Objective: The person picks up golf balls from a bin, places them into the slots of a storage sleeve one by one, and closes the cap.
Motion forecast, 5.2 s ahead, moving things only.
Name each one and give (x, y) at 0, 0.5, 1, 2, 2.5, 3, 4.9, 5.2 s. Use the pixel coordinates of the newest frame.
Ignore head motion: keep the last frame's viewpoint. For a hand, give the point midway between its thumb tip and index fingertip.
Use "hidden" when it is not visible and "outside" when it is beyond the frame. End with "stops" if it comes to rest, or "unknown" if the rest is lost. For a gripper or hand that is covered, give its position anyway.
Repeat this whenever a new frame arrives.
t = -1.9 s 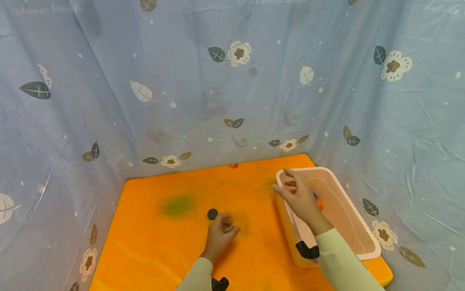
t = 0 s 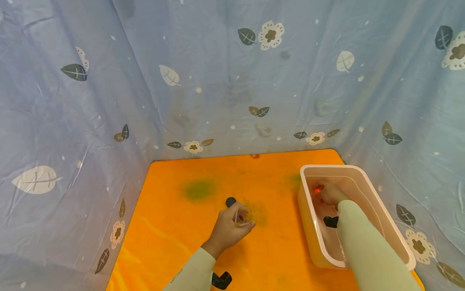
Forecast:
orange golf ball: (318, 191) (320, 177) (295, 177) (254, 216) hidden hidden hidden hidden
right hand: (319, 196) (317, 176) (294, 178) (252, 217) (254, 216) (270, 197) (335, 187) (332, 198)

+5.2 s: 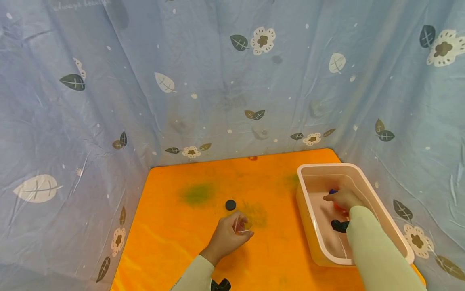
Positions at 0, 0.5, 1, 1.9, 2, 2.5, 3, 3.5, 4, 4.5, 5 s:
orange golf ball: (338, 206) (335, 206) (332, 206) (327, 184) (326, 181) (314, 165) (291, 172) (272, 191) (256, 208) (248, 218) (242, 224)
right hand: (329, 197) (328, 201) (329, 205) (323, 186) (323, 181) (311, 164) (290, 172) (271, 192) (255, 208) (246, 221) (246, 221)

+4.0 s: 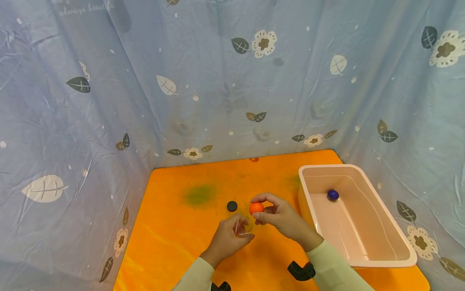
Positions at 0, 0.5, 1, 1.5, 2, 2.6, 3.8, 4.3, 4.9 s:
orange golf ball: (256, 209) (249, 219) (243, 225) (240, 233) (240, 234) (239, 235) (238, 236) stops
right hand: (256, 209) (248, 222) (247, 222) (252, 217) (270, 195) (312, 167) (331, 180) (328, 195) (330, 198)

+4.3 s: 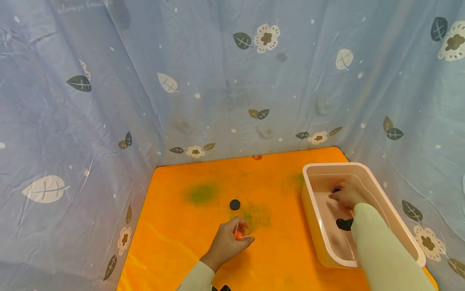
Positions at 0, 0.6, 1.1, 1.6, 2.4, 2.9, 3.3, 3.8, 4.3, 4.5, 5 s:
blue golf ball: (336, 192) (333, 192) (332, 193) (332, 190) (336, 179) (326, 168) (316, 164) (292, 178) (270, 199) (263, 209) (251, 230)
right hand: (333, 194) (334, 197) (334, 199) (338, 196) (333, 179) (325, 167) (315, 163) (290, 177) (267, 198) (259, 208) (247, 228)

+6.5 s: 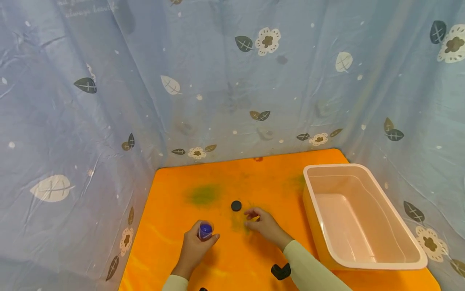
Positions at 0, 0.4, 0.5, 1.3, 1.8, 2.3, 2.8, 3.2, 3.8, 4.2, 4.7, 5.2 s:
blue golf ball: (206, 231) (203, 234) (203, 234) (204, 234) (205, 234) (212, 232) (233, 231) (242, 235) (243, 237) (243, 233) hidden hidden
clear plastic ball sleeve: (206, 232) (203, 235) (203, 235) (205, 235) (206, 235) (213, 233) (233, 232) (243, 236) (244, 238) (245, 236) (246, 235) (251, 227)
black round cap: (236, 206) (236, 206) (236, 206) (236, 208) (247, 202) (264, 211) (252, 215) (245, 229) (248, 233) (249, 232) (249, 231) (250, 220)
left hand: (217, 232) (215, 234) (215, 235) (216, 236) (217, 237) (224, 235) (243, 236) (254, 238) (255, 238) (256, 238) (259, 232) (262, 228)
right hand: (245, 219) (231, 205) (230, 204) (234, 210) (243, 203) (261, 211) (253, 215) (247, 226) (246, 234) (247, 236) (247, 231) (270, 222)

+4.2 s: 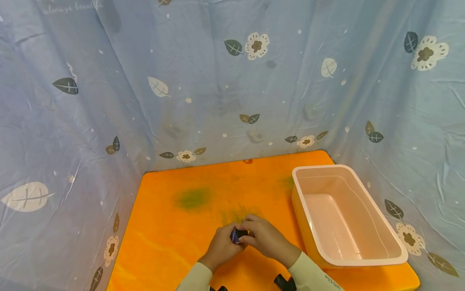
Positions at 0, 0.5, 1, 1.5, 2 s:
clear plastic ball sleeve: (236, 238) (237, 237) (242, 229) (242, 232) hidden
black round cap: (240, 234) (240, 233) (242, 222) (242, 225) hidden
left hand: (247, 240) (250, 234) stops
right hand: (239, 239) (238, 234) (261, 224) (252, 221) unknown

